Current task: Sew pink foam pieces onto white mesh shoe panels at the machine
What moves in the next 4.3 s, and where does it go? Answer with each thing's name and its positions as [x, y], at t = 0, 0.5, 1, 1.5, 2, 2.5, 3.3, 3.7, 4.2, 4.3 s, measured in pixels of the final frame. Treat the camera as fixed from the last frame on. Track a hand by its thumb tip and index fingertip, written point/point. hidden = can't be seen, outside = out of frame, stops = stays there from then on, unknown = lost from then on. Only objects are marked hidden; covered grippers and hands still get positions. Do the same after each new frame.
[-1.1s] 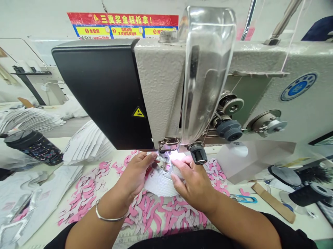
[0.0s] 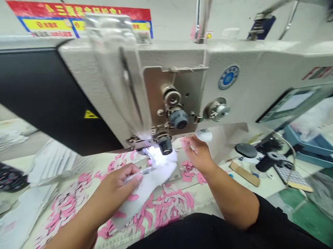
white mesh shoe panel with pink trim: [151, 180] [150, 186] [156, 180] [156, 185] [154, 184] [151, 183] [146, 178] [148, 175] stops
curved pink foam piece: hidden [186, 162] [182, 153] [154, 167] [151, 166] [150, 165] [152, 162] [154, 159] stops
left hand: [144, 177]/[139, 181] [149, 168]/[141, 169] [151, 172]/[149, 171] [151, 177]/[153, 170] [149, 169]/[149, 173] [150, 165]/[148, 170] [152, 159]/[150, 161] [153, 160]/[152, 157] stops
right hand: [184, 144]/[180, 142] [186, 165]/[186, 163] [181, 153]/[177, 156] [158, 164]/[156, 167] [157, 163]/[155, 161] [157, 163]/[155, 161] [160, 170]/[157, 162] stops

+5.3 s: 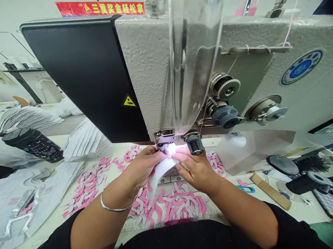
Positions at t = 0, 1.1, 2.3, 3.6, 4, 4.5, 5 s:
white mesh shoe panel with pink trim: [163, 167] [174, 156] [172, 156] [175, 160] [173, 161] [174, 162] [172, 159]
left hand: [169, 156]/[166, 153] [169, 164]/[171, 158] [164, 162]/[170, 158] [161, 160]/[167, 156] [163, 161]/[166, 158] [166, 159]/[168, 157] [162, 164]/[168, 157]
right hand: [178, 164]/[172, 157] [186, 154]/[183, 146] [182, 161]/[173, 156] [180, 166]/[171, 158] [179, 167]/[171, 162] [180, 166]/[173, 164] [178, 167]/[173, 164]

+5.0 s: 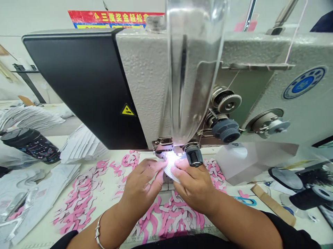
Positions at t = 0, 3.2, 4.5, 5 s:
white mesh shoe panel: hidden [30, 175] [188, 167] [192, 164]
left hand: [160, 172]/[167, 165] [35, 191]/outside [146, 166]/[144, 171] [147, 207]/[148, 199]
right hand: [177, 176]/[171, 172] outside/[135, 211] [215, 156]/[215, 155] [215, 169]/[218, 172]

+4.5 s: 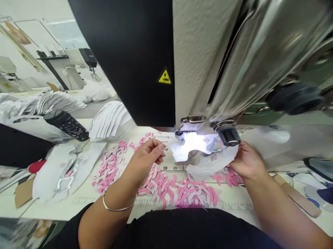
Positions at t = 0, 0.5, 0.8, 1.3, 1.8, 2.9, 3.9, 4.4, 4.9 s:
white mesh shoe panel: [203, 151] [207, 148] [206, 148] [211, 149] [193, 145] [190, 148] [189, 151] stops
curved pink foam piece: hidden [163, 177] [162, 175] [184, 189] [173, 144] [181, 147] [186, 146] stops
left hand: [164, 146]/[163, 151] [164, 182]/[164, 176] [161, 178]/[164, 174] [178, 187]/[180, 181] [172, 146]/[167, 148] [180, 150]/[177, 154] [188, 144]/[179, 143] [187, 144]/[181, 142] [189, 145]/[181, 141]
right hand: [234, 142]/[233, 141] [232, 155]/[235, 158] [232, 155]/[235, 156] [188, 196]/[190, 196] [188, 164]/[188, 162] [191, 158]/[183, 156] [196, 154]/[187, 155] [196, 154]/[187, 155] [196, 151]/[189, 152]

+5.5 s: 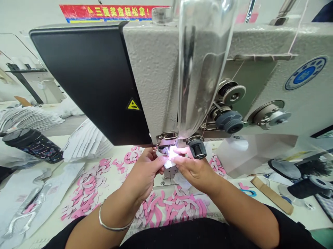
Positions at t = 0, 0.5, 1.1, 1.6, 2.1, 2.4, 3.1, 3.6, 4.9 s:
white mesh shoe panel: [178, 166] [184, 167] [188, 168] [189, 171] [177, 165] [190, 164] [191, 163] [191, 163] [178, 166]
curved pink foam piece: hidden hidden hidden hidden hidden [177, 200] [181, 185] [175, 196] [171, 165]
left hand: [169, 156]/[163, 152] [168, 155]/[164, 158] [168, 153]/[165, 156] [169, 185]/[168, 182] [167, 164]/[163, 168] [170, 160]/[163, 161] [165, 185]/[160, 187] [178, 200]/[171, 202] [169, 162]/[164, 165]
right hand: [179, 163]/[170, 161] [178, 166]/[170, 158] [178, 166]/[171, 158] [180, 165]/[177, 159] [191, 169]/[184, 162] [183, 199]/[177, 201] [180, 185]/[181, 188] [177, 190]/[179, 195] [184, 177]/[177, 171]

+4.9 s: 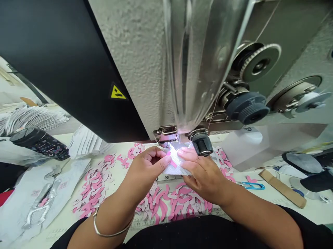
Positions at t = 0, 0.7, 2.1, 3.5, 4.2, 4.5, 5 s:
curved pink foam piece: [173, 160] [173, 162] [172, 159] [174, 155] [176, 154] stops
left hand: [171, 158]/[166, 160] [171, 160]/[167, 163] [170, 155]/[165, 160] [172, 154]/[169, 154] stops
right hand: [187, 172]/[179, 167] [186, 171]/[175, 168] [186, 169]/[176, 166] [193, 160]/[180, 164] [190, 162]/[177, 163] stops

